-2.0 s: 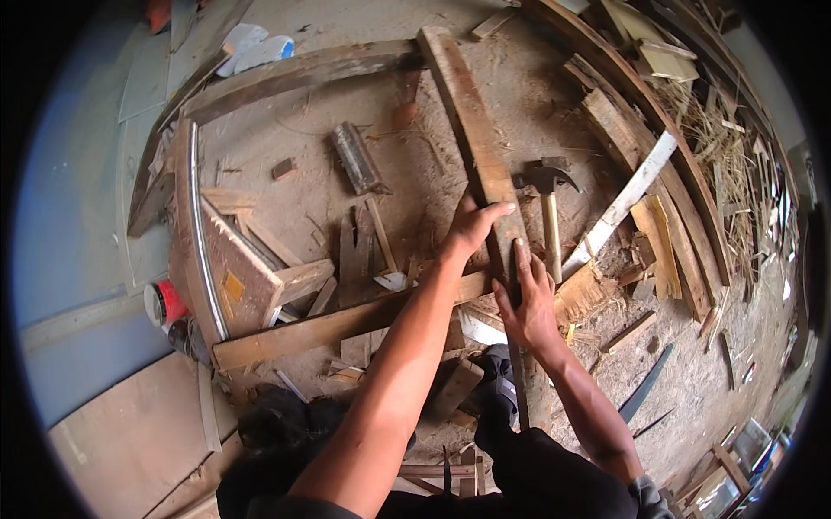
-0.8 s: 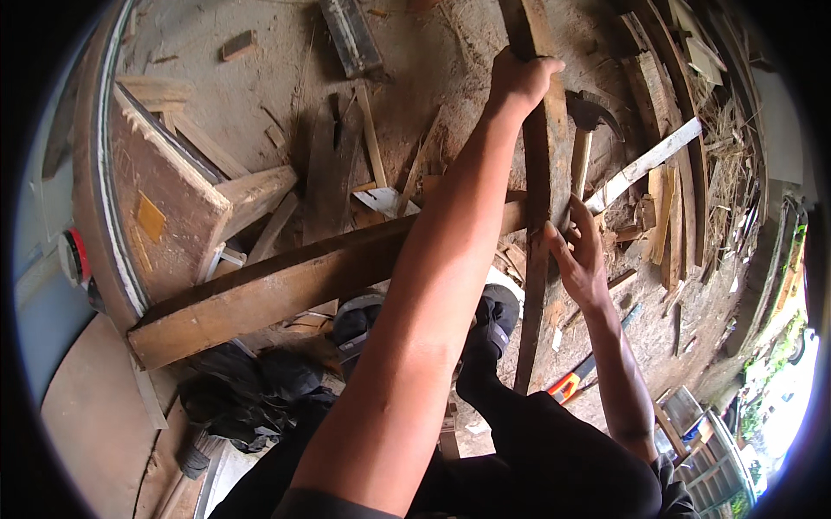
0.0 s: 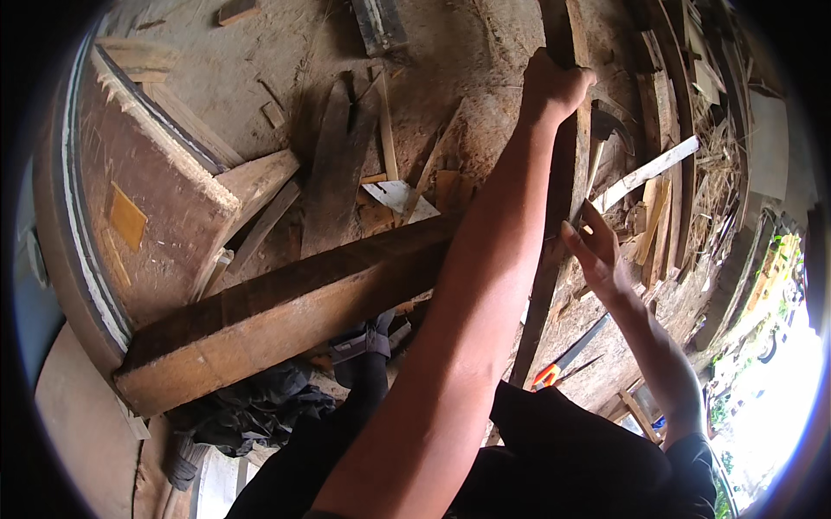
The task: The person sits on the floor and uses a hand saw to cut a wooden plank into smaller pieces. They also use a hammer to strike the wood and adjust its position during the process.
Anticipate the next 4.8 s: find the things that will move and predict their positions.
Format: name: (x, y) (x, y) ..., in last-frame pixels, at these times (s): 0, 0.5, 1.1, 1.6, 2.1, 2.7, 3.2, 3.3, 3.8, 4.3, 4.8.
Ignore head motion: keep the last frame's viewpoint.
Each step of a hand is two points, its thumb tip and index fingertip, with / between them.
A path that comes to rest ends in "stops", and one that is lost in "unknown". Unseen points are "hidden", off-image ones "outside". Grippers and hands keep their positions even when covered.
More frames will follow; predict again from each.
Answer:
long weathered wooden plank: (566, 175) (569, 183) (567, 191) (552, 187) (561, 164) (562, 171) (602, 180) (605, 180) (579, 208) stops
U-shaped wooden frame with metal strip: (62, 195) (62, 195) (62, 195) (62, 195) (62, 195) (62, 195) (73, 115) (68, 118) hidden hidden hidden
left hand: (591, 79)/(577, 75) (587, 76)/(572, 75) (580, 72)/(566, 66) (563, 61)/(552, 61) (524, 66)/(460, 42) (483, 272)/(462, 199) (89, 160)/(66, 163) (93, 180)/(92, 173) unknown
right hand: (566, 221)/(569, 206) (557, 227)/(556, 208) (551, 226)/(547, 230) (533, 228)/(557, 187) (524, 215)/(548, 196) (526, 213)/(547, 192) (555, 232)/(582, 224) (557, 231)/(590, 216) (722, 261)/(767, 239) unknown

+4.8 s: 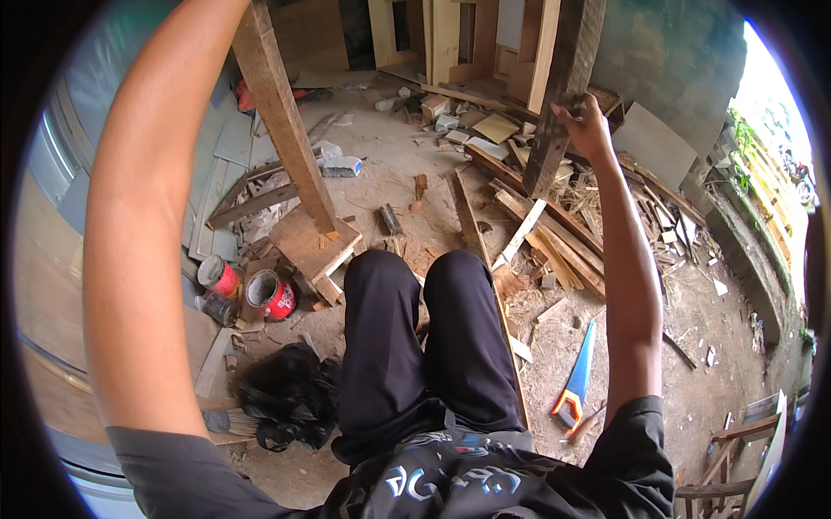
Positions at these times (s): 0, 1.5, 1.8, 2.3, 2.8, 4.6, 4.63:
long weathered wooden plank: (480, 259) (480, 259) (480, 259) (476, 248) (462, 244) (456, 254) (456, 253)
U-shaped wooden frame with metal strip: (279, 110) (294, 172) (295, 218) (302, 232) (326, 215) stops
left hand: outside (282, 195)/(266, 202) (292, 241)/(282, 251) (306, 238)/(290, 250) (428, 224)/(416, 236) (454, 224)/(448, 233) (454, 224)/(448, 232)
right hand: (554, 106)/(576, 101) (397, 177)/(403, 168) (435, 196)/(436, 180) (474, 270)/(492, 242) (460, 260)/(477, 241) (452, 273)/(471, 253) (453, 270)/(471, 254)

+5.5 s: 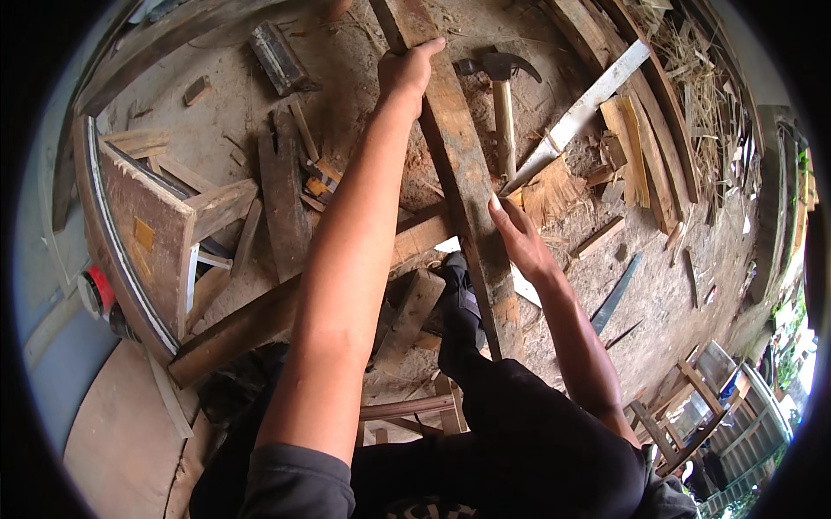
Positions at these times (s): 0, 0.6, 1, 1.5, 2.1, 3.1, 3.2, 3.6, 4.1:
long weathered wooden plank: (465, 182) (456, 173) (464, 177) (481, 222) (471, 234) (478, 215) stops
hand saw with orange handle: (610, 305) (610, 305) (610, 305) (610, 305) (607, 308) (534, 217) (529, 210) (530, 205) (520, 217)
left hand: (444, 42)/(423, 50) (428, 40)/(380, 35) (463, 106)/(452, 91) (457, 102)/(447, 93) (450, 95)/(442, 84) (461, 93)/(449, 97) stops
right hand: (486, 204)/(505, 202) (467, 206)/(476, 204) (465, 205)/(473, 204) (572, 226)/(561, 237) (567, 334)/(568, 340) (637, 203)/(623, 182) (628, 197)/(622, 179) (594, 198)/(606, 181) (597, 201)/(602, 185)

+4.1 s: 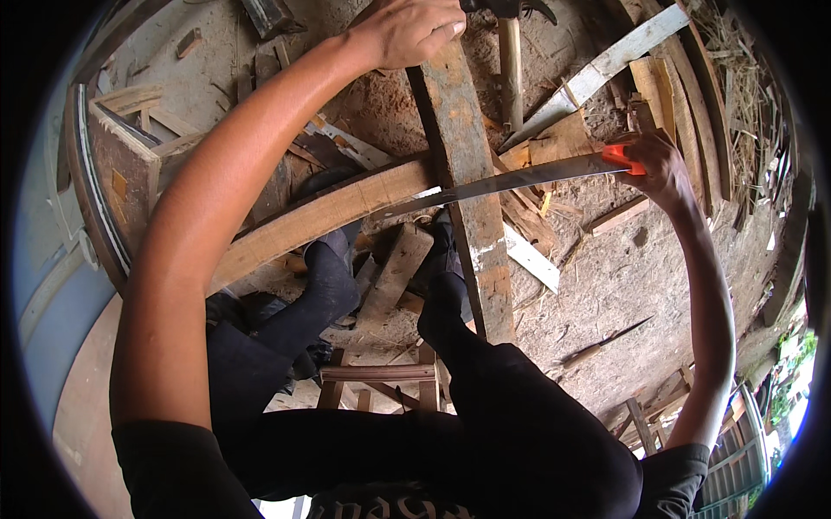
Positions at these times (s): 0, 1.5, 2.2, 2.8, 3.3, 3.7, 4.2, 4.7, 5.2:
long weathered wooden plank: (465, 158) (463, 163) (466, 164) (463, 165) (444, 145) (454, 124) (541, 127) (626, 215) (575, 154)
U-shaped wooden frame with metal strip: (86, 192) (86, 192) (86, 192) (86, 192) (86, 192) (86, 192) (99, 181) hidden hidden
hand saw with orange handle: (526, 176) (549, 171) (549, 168) (648, 138) (618, 214) stops
left hand: (457, 27)/(444, 30) (457, 27)/(445, 30) (457, 26)/(445, 29) (456, 27)/(449, 27) (449, 25)/(449, 16) (156, 149)/(106, 112) (146, 205)/(150, 201) unknown
right hand: (620, 173)/(626, 154) (641, 168)/(647, 148) (645, 162)/(641, 144) (681, 219)/(692, 220) (478, 247)/(541, 211) (448, 224)/(494, 199) (519, 279)/(568, 265) (556, 331)/(593, 328) (534, 327)/(559, 318)

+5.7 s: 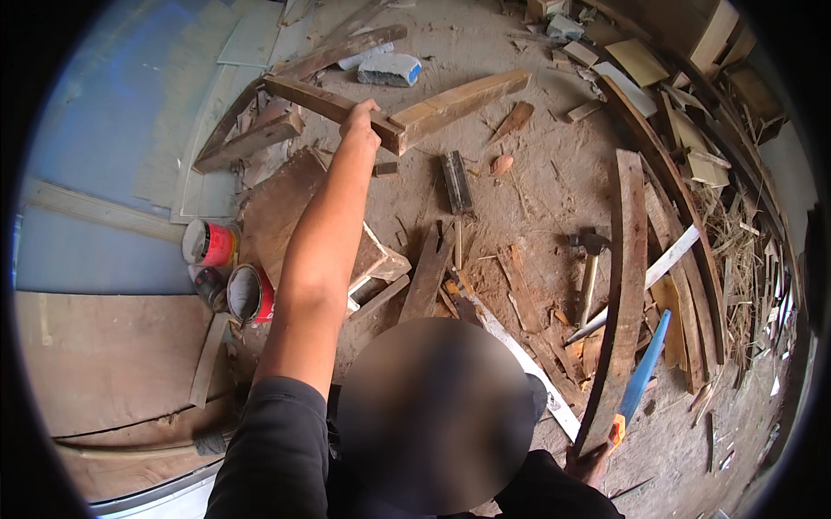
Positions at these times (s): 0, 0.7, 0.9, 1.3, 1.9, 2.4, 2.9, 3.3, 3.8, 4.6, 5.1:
long weathered wooden plank: (626, 305) (640, 251) (661, 192) hidden hidden hidden outside (478, 428) outside outside outside
U-shaped wooden frame with metal strip: (331, 104) (375, 173) stops
left hand: (378, 101)/(369, 108) (311, 45)/(330, 41) (314, 393)/(419, 111) unknown
right hand: (570, 448)/(604, 436) (609, 405)/(656, 386) (622, 413)/(703, 375) unknown

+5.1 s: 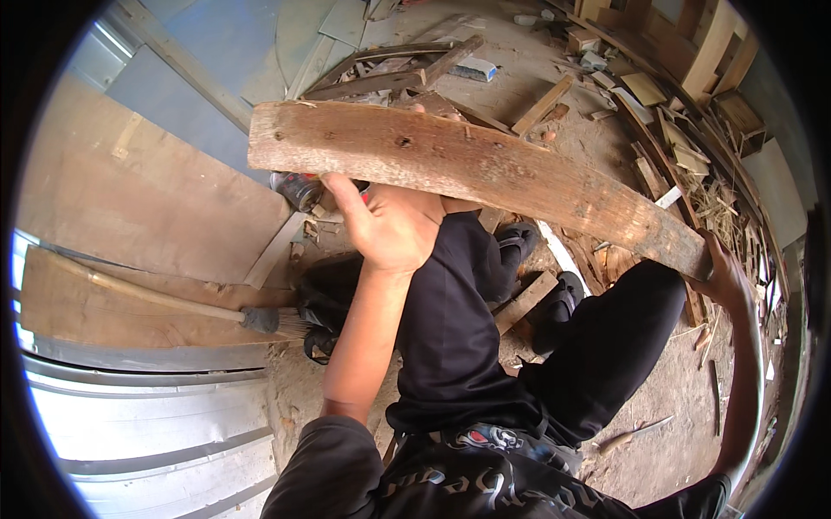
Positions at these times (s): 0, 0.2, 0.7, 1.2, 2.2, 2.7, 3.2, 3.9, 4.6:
long weathered wooden plank: (552, 191) (547, 189) (545, 200) (567, 197) (526, 213) (523, 218) (507, 206) (543, 217) (555, 263)
left hand: (311, 180)/(405, 110) (316, 186)/(422, 115) (338, 191)/(436, 135) (316, 180)/(386, 130) (452, 204)/(466, 186) (457, 198)/(457, 193) (483, 219)/(481, 220) (491, 276)/(487, 249) (463, 277)/(444, 247)
right hand: (692, 284)/(699, 229) (693, 283)/(698, 228) (698, 291)/(704, 231) (680, 275)/(683, 216) (564, 247)/(557, 187) (569, 260)/(563, 209) (576, 249)/(575, 208) (568, 243)/(559, 197) (565, 279)/(556, 242)

